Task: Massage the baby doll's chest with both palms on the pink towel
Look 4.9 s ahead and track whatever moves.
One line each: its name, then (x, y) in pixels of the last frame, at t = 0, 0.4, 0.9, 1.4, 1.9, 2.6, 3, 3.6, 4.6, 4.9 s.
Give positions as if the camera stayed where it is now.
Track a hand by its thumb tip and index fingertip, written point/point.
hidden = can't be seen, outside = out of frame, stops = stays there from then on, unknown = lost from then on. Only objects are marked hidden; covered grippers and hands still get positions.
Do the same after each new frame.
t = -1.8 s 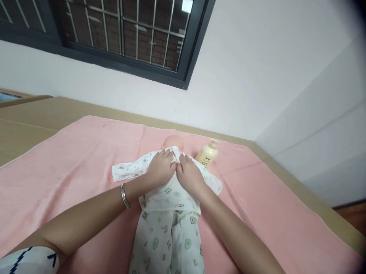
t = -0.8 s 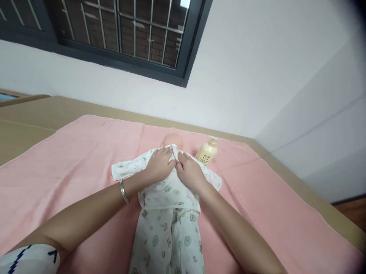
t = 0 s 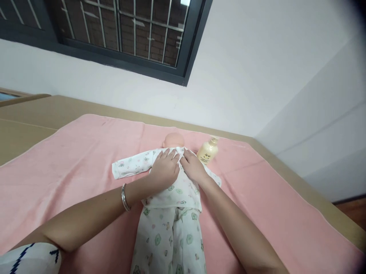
left hand: (176, 164)/(179, 154) (172, 157)/(175, 148) (169, 157)/(172, 150) (169, 159)/(170, 149) (172, 162)/(175, 152) (202, 127)/(207, 133) (193, 136)/(198, 141) (174, 136)/(194, 142) unknown
right hand: (181, 156)/(175, 150) (178, 159)/(172, 151) (177, 157)/(175, 148) (178, 156)/(178, 143) (191, 152)/(184, 153) (213, 146)/(209, 135) (212, 146)/(210, 135) (164, 184)/(172, 147) (151, 257)/(139, 234) (141, 257)/(154, 198)

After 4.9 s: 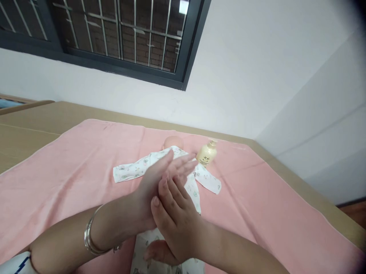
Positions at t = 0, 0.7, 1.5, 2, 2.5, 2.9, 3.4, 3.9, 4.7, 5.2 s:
baby doll in white patterned pajamas: (193, 194) (193, 194) (170, 197) stops
left hand: (168, 146)/(191, 150) (172, 154)/(175, 149) (170, 159)/(170, 151) (174, 164)/(177, 153) (171, 158)/(171, 151) (177, 164)/(179, 155) (170, 157)/(172, 150) (173, 163)/(174, 156) (171, 161)/(170, 150) (172, 163)/(173, 154)
right hand: (140, 256)/(152, 198) (176, 161)/(177, 152) (173, 163)/(173, 155) (171, 162)/(175, 153) (176, 162)/(177, 154) (178, 163)/(176, 153) (174, 165)/(171, 154) (177, 160)/(179, 151) (176, 164)/(177, 155) (179, 162)/(176, 151)

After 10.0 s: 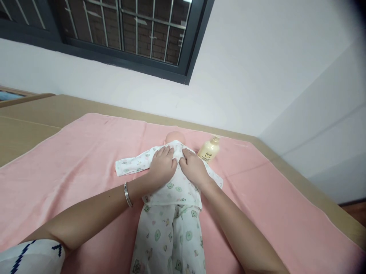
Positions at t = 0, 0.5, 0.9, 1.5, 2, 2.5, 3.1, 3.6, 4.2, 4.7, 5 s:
right hand: (183, 157)/(179, 154) (181, 161)/(179, 154) (184, 155)/(178, 149) (183, 157)/(180, 155) (181, 156)/(178, 148) (181, 157)/(180, 147) (181, 156)/(176, 149) (180, 156)/(177, 148) stops

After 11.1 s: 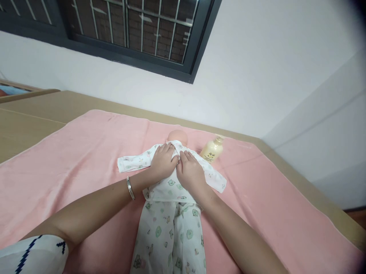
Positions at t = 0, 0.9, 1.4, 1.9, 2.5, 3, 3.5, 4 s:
left hand: (175, 154)/(175, 147) (179, 162)/(180, 152) (177, 163)/(177, 153) (179, 160)/(178, 151) (177, 157)/(178, 148) stops
right hand: (180, 160)/(180, 151) (183, 152)/(179, 148) (185, 153)/(181, 148) (184, 155)/(179, 149) (184, 155)/(179, 150) (183, 155)/(182, 143) (185, 153)/(183, 141) (181, 157)/(177, 148)

